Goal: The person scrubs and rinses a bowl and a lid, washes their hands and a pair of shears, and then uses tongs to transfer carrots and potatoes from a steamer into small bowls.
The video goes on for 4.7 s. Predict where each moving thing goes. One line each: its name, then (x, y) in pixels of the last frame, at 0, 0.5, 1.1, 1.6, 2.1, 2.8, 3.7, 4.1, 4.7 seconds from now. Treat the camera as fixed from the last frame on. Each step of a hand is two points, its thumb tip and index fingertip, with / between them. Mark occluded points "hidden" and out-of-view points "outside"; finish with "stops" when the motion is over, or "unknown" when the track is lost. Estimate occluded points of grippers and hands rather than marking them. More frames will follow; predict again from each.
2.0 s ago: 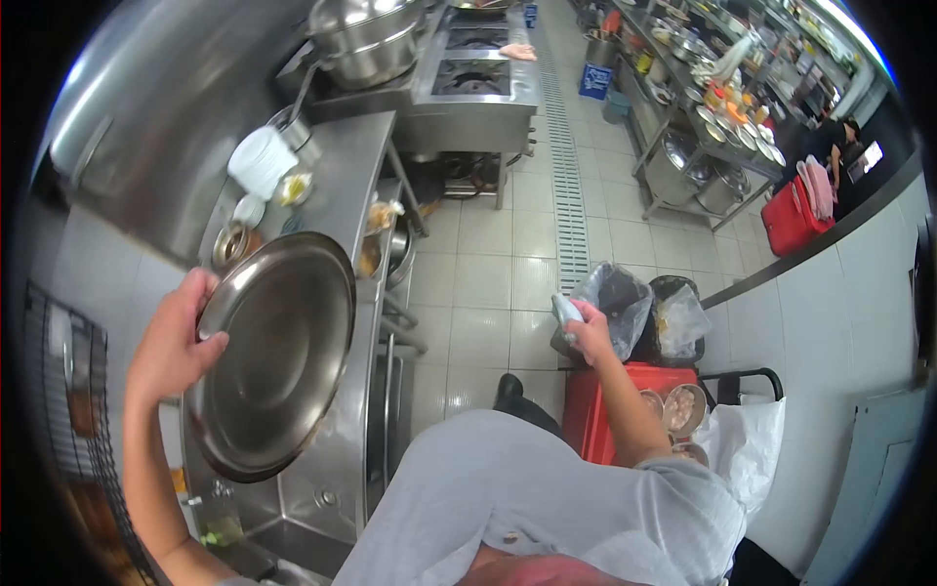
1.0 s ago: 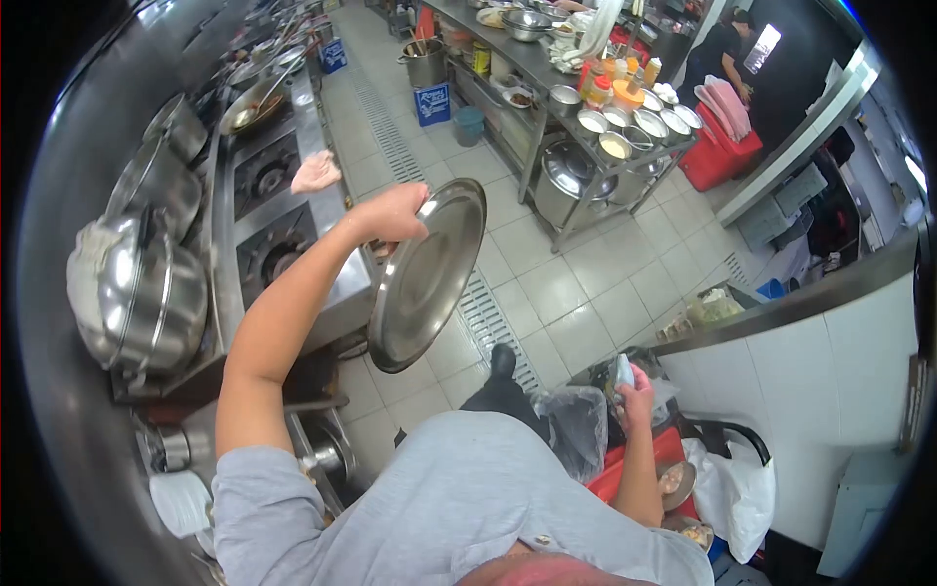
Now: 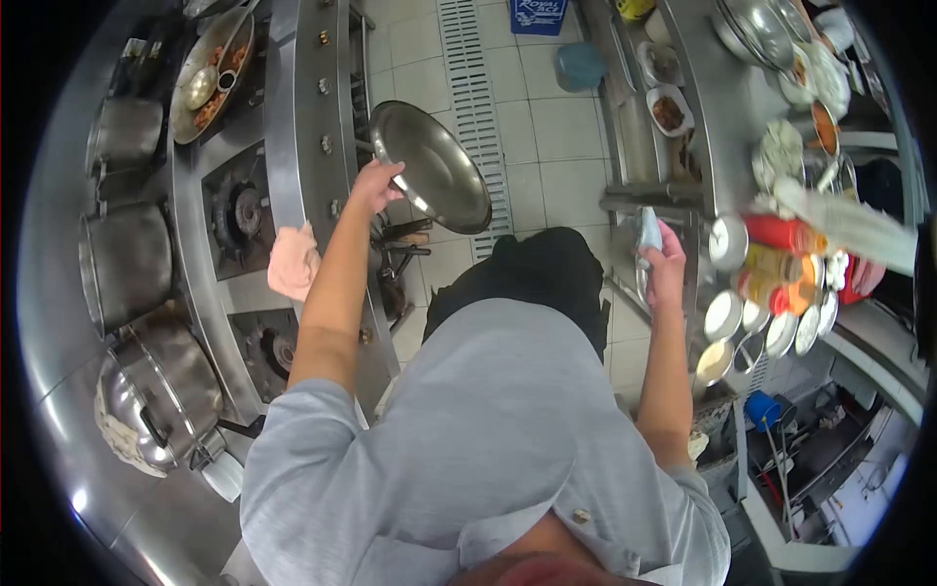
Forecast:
round stainless steel lid: (432, 167) (402, 89) (403, 51) (401, 35) (405, 43) (382, 95) (348, 120) (348, 126) (360, 116)
light blue cleaning cloth: (649, 233) outside outside hidden hidden hidden hidden hidden hidden
left hand: (402, 162)/(398, 159) (378, 100)/(376, 103) (386, 62)/(385, 66) (389, 39)/(390, 48) (392, 61)/(392, 65) (373, 102)/(372, 105) (341, 123)/(343, 123) (348, 133)/(344, 139) (360, 119)/(358, 121)
right hand: (642, 251)/(649, 220) (553, 2)/outside outside outside (442, 15)/(456, 20) (414, 84)/(417, 91) (369, 112)/(373, 119) (369, 115)/(375, 122) (380, 102)/(386, 109)

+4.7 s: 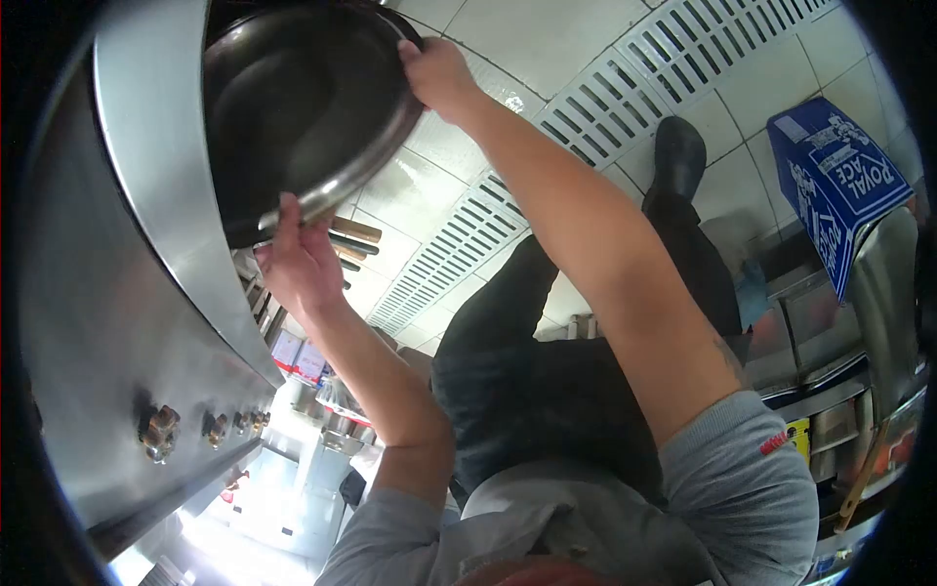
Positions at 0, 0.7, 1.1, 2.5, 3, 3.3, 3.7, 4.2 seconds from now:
round stainless steel lid: (305, 117) (372, 99) (296, 75) hidden hidden hidden hidden hidden
left hand: (283, 206)/(279, 192) (443, 145)/(406, 151) (285, 47)/(251, 38) unknown
right hand: (404, 44)/(411, 63) (458, 148)/(463, 156) (371, 56)/(365, 71) (733, 585)/(734, 575) (601, 549)/(626, 543) (366, 516)/(373, 519) (323, 480)/(325, 477) (279, 474)/(277, 468)

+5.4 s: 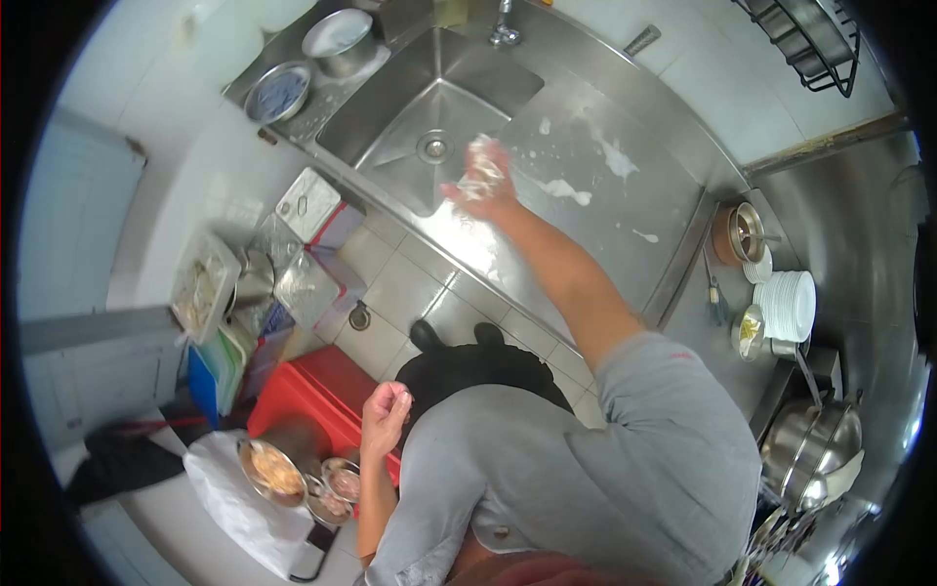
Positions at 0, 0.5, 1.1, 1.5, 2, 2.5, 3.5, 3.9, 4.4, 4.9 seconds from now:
left hand: (406, 393)/(406, 397) (339, 236)/(347, 247) (299, 162)/(301, 179) (340, 121)/(341, 136) (406, 55)/(411, 72) (445, 57)/(451, 80) (509, 19)/(527, 34) (477, 41)/(503, 61) (563, 55)/(562, 82) (520, 44)/(528, 69)
right hand: (448, 189)/(470, 157) (289, 98)/(301, 98) (632, 195)/(664, 207) (484, 87)/(496, 79) (517, 39)/(519, 43) (506, 36)/(518, 29) (516, 24)/(510, 29) (487, 33)/(484, 43) (618, 179)/(620, 179) (480, 129)/(515, 111)

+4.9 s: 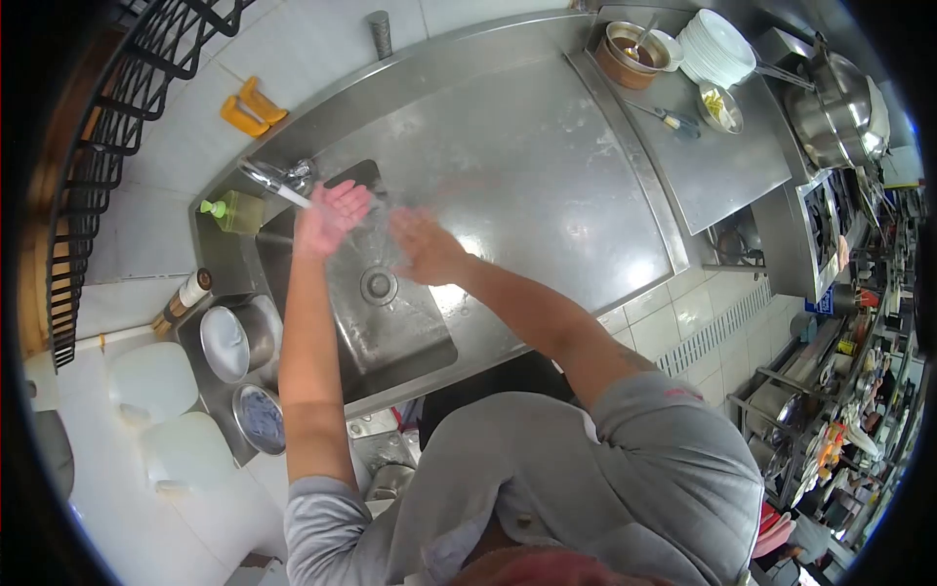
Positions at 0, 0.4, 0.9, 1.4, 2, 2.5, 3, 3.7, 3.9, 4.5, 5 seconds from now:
left hand: (320, 182)/(352, 184) (315, 197)/(344, 201) (308, 190)/(336, 190) (323, 181)/(345, 188) (280, 238)/(313, 237) (283, 229)/(319, 221) (320, 244)/(378, 236) (361, 167)/(376, 187) (332, 201)/(351, 199) (340, 150)/(380, 147) (293, 205)/(318, 192)
right hand: (396, 270)/(392, 222) (536, 130)/(560, 96) (445, 243)/(446, 199) (444, 314)/(443, 252) (335, 192)/(325, 205) (305, 179)/(293, 193) (315, 211)/(323, 205) (310, 256)/(322, 277) (352, 184)/(336, 202) (469, 154)/(455, 144) (297, 218)/(302, 216)

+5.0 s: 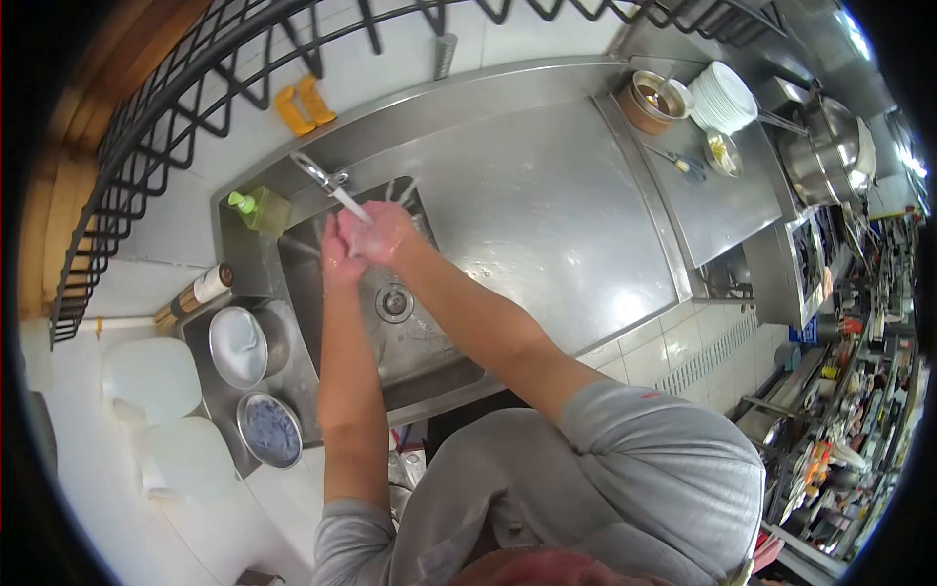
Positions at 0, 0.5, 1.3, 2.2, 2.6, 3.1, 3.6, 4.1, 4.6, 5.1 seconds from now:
gray-handled kitchen shears: (681, 166) (681, 166) (681, 166) (511, 220) (411, 268) (378, 286) (379, 267) (395, 264) (407, 276) (393, 310)
left hand: (332, 210)/(359, 201) (345, 211)/(375, 203) (377, 172)/(404, 177) (439, 215)/(444, 231) (399, 242)/(401, 245) (374, 275)/(375, 269) (373, 256)/(375, 251) (384, 243)/(389, 239) (405, 255)/(409, 251) (388, 288)/(391, 292)
right hand: (346, 222)/(348, 222) (367, 212)/(356, 224) (600, 168)/(598, 169) (514, 235)/(520, 227) (514, 285)/(527, 243) (386, 240)/(386, 233) (351, 190)/(339, 204) (335, 233)/(338, 243) (316, 225)/(318, 233) (338, 167)/(341, 165)

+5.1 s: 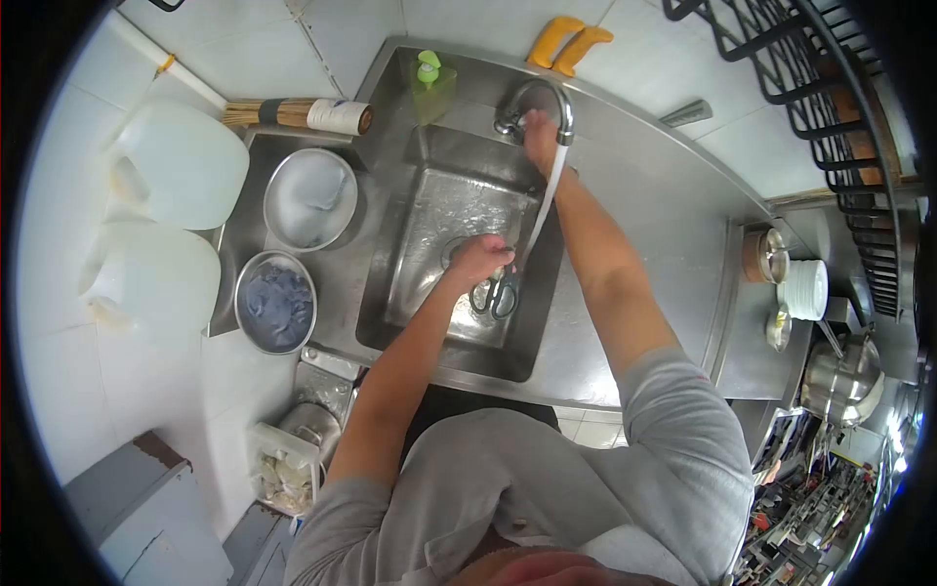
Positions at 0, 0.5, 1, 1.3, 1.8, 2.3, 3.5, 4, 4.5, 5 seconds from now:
gray-handled kitchen shears: (498, 275) (561, 290) (707, 469) (732, 495) (826, 381) (835, 337) hidden hidden hidden hidden
left hand: (511, 254)/(507, 259) (563, 267)/(561, 262) (690, 449)/(683, 447) (718, 477)/(714, 475) (826, 365)/(823, 364) (833, 313)/(827, 325) (715, 552)/(711, 548) (724, 563)/(723, 559) (728, 566)/(728, 562) (742, 539)/(741, 536)
right hand: (527, 113)/(526, 112) (556, 285)/(553, 284) (677, 458)/(672, 458) (625, 526)/(628, 529) (586, 522)/(583, 526) (653, 521)/(644, 522) (639, 579)/(635, 578) outside outside (740, 578)/(737, 580)

